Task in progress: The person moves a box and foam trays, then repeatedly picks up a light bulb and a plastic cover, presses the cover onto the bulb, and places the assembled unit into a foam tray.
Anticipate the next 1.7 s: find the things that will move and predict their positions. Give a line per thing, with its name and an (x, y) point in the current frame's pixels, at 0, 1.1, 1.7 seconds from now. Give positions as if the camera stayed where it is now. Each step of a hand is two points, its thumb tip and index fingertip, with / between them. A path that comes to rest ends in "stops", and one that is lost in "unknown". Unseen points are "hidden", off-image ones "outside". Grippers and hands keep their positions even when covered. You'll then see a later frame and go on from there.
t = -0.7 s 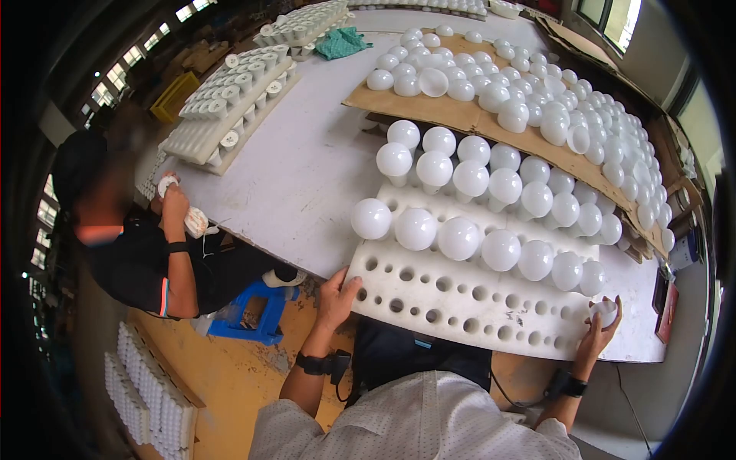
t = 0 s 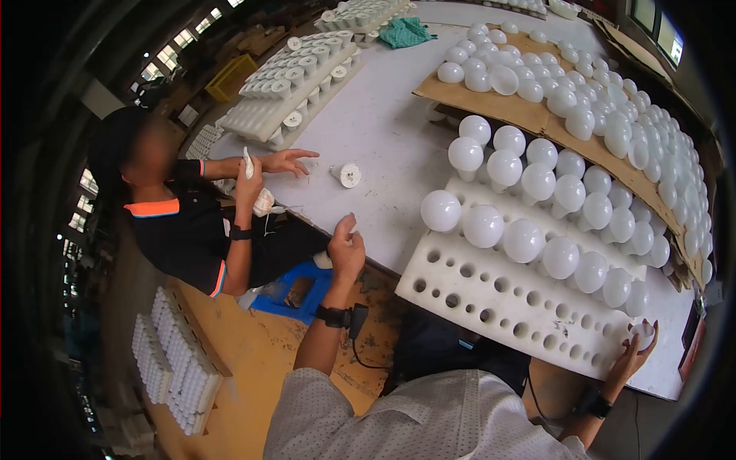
white LED bulb body: (346, 175) (398, 267) (523, 347)
translucent plastic dome cover: (642, 335) (621, 350) (560, 343)
left hand: (357, 233)/(351, 215) (397, 279)/(404, 247) (516, 374)/(526, 352)
right hand: (640, 333)/(655, 321) (612, 364)/(636, 328) (566, 366)/(564, 311)

